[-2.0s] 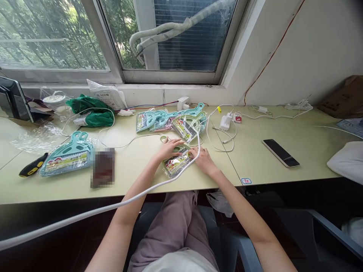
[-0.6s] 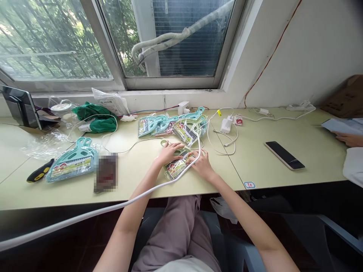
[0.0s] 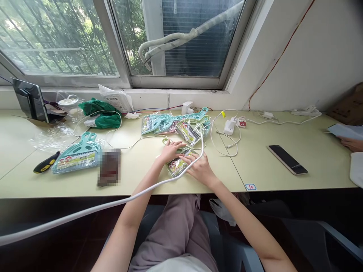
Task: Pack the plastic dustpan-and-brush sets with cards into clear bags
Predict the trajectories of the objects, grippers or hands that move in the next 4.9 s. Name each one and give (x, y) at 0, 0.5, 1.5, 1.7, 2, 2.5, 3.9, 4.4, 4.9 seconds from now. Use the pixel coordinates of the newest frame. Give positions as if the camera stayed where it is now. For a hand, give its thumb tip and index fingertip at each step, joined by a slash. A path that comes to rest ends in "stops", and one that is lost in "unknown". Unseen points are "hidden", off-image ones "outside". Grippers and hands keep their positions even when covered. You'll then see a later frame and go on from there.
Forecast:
light green plastic dustpan: (179, 160) (179, 160) (179, 160) (179, 160) (179, 160) (183, 161) (184, 158) (209, 153) (200, 162)
green hand brush with gray bristles: (179, 161) (179, 161) (179, 161) (179, 161) (179, 161) (184, 161) (186, 159) (211, 153) (202, 163)
colorful printed product card: (179, 165) (179, 165) (179, 165) (179, 165) (179, 165) (188, 164) (195, 161) (216, 155) (211, 166)
clear plastic bag: (179, 162) (180, 161) (178, 157) (178, 157) (178, 157) (181, 161) (184, 161) (167, 156) (160, 154)
left hand: (185, 154)/(186, 145) (184, 153)/(185, 144) (187, 175)/(190, 172) (187, 185)/(194, 180) (187, 186)/(195, 180) (176, 157)/(177, 144) (173, 145)/(170, 150) (153, 140)/(151, 142) unknown
right hand: (184, 168)/(181, 163) (190, 178)/(185, 178) (196, 174)/(196, 176) (196, 166)/(193, 159) (199, 167)/(199, 156) (195, 169)/(193, 169) (190, 158)/(193, 154) (214, 154)/(215, 151) (206, 164)/(206, 167)

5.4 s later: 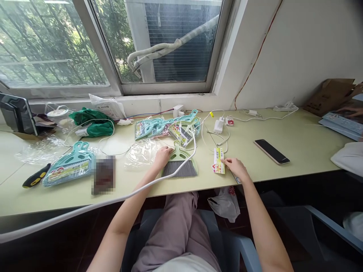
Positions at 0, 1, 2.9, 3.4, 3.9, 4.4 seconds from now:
light green plastic dustpan: (180, 162) (177, 166) (174, 166) (170, 165) (169, 164) (169, 168)
green hand brush with gray bristles: (180, 164) (176, 168) hidden (199, 168) (199, 169) (203, 167)
left hand: (172, 151)/(174, 153) (175, 154)/(175, 156) (169, 151)/(170, 154) (164, 150)/(163, 155) (161, 149)/(159, 153) (165, 153)/(165, 155)
right hand: (220, 160)/(224, 168) (181, 156)/(182, 161) unknown

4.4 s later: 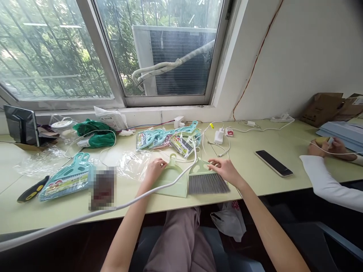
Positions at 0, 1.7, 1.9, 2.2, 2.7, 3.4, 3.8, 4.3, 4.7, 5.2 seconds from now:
light green plastic dustpan: (171, 180) (176, 178) (176, 178) (176, 179) (176, 177) (176, 166) stops
green hand brush with gray bristles: (206, 179) (176, 178) (176, 178) (176, 178) (176, 177) (176, 167) stops
colorful printed product card: (220, 170) (220, 170) (220, 170) (220, 170) (220, 170) (227, 183) (222, 196) (209, 174) (176, 171) (174, 171)
right hand: (207, 166)/(205, 164) (176, 163)/(177, 161) (177, 163)/(178, 161) (176, 164)/(178, 161) (177, 162)/(178, 160) (226, 185)/(220, 179) (219, 214)/(217, 193) (215, 179)/(204, 172) (178, 178)/(175, 173) (185, 173)/(182, 168)

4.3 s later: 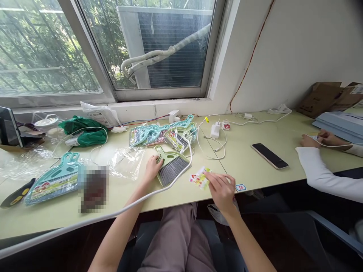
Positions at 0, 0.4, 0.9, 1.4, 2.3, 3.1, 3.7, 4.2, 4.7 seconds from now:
light green plastic dustpan: (171, 165) (172, 166) (170, 166) (179, 179) (169, 165) (175, 169) (164, 171) (167, 164) (155, 172)
green hand brush with gray bristles: (171, 166) (172, 165) (170, 165) (180, 179) (169, 165) (176, 169) (165, 171) (168, 165) (157, 173)
colorful printed product card: (200, 178) (170, 172) (170, 172) (182, 184) (173, 167) (181, 174) (170, 174) (167, 170) (162, 176)
clear plastic bag: (126, 162) (126, 162) (126, 162) (126, 162) (127, 165) (135, 165) (138, 161) (150, 163) (147, 179)
left hand: (162, 160)/(162, 160) (163, 157)/(162, 157) (170, 171)/(156, 150) (175, 185)/(167, 164) (136, 165)/(131, 157) (145, 163)/(146, 165) (143, 163)/(148, 160) (158, 164)/(162, 159) (144, 157)/(147, 157)
right hand: (210, 177)/(199, 171) (173, 176)/(170, 171) (180, 170)/(177, 165) (187, 211)/(181, 212) (175, 166)/(175, 166) (183, 171)/(183, 170) (171, 172)/(170, 170) (167, 171)/(167, 169) (163, 175)/(162, 173)

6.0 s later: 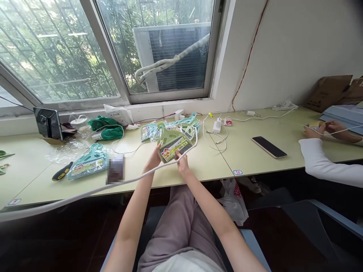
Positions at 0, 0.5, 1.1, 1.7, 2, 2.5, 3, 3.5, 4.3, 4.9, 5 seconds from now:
light green plastic dustpan: (174, 144) (173, 144) (174, 148) (180, 146) (181, 153) (179, 151) (178, 155) (174, 155) (173, 162) (171, 166) (170, 166)
green hand brush with gray bristles: (174, 144) (174, 145) (175, 148) (181, 146) (181, 152) (180, 150) (178, 154) (174, 154) (173, 160) (171, 165) (171, 165)
colorful printed product card: (175, 147) (178, 147) (180, 149) (186, 146) (185, 149) (183, 146) (181, 151) (176, 150) (176, 157) (175, 164) (174, 164)
clear plastic bag: (172, 144) (172, 144) (174, 149) (180, 147) (181, 153) (179, 151) (178, 155) (175, 154) (174, 160) (171, 165) (171, 165)
left hand: (163, 144)/(168, 143) (150, 134)/(158, 134) (163, 145)/(168, 146) (150, 142)/(161, 134) (167, 143)/(173, 139) unknown
right hand: (176, 150)/(176, 150) (178, 150)/(179, 149) (180, 150)/(180, 142) (187, 150)/(186, 141) (185, 152)/(179, 143) (182, 147)/(180, 140) (180, 151)/(180, 143) unknown

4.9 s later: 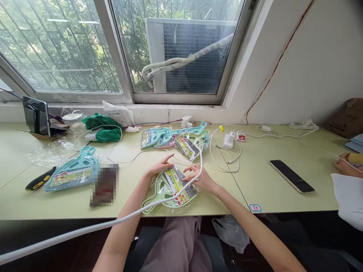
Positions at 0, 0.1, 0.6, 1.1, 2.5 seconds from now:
colorful printed product card: (178, 186) (178, 186) (180, 186) (179, 183) (180, 177)
left hand: (174, 165)/(175, 154) (174, 165)/(175, 154) (175, 167)/(179, 157) (176, 166)/(180, 160) (174, 163)/(174, 162)
right hand: (188, 180)/(183, 181) (186, 181)/(181, 182) (183, 185)/(181, 182) (185, 183)/(178, 181) (196, 181)/(194, 178)

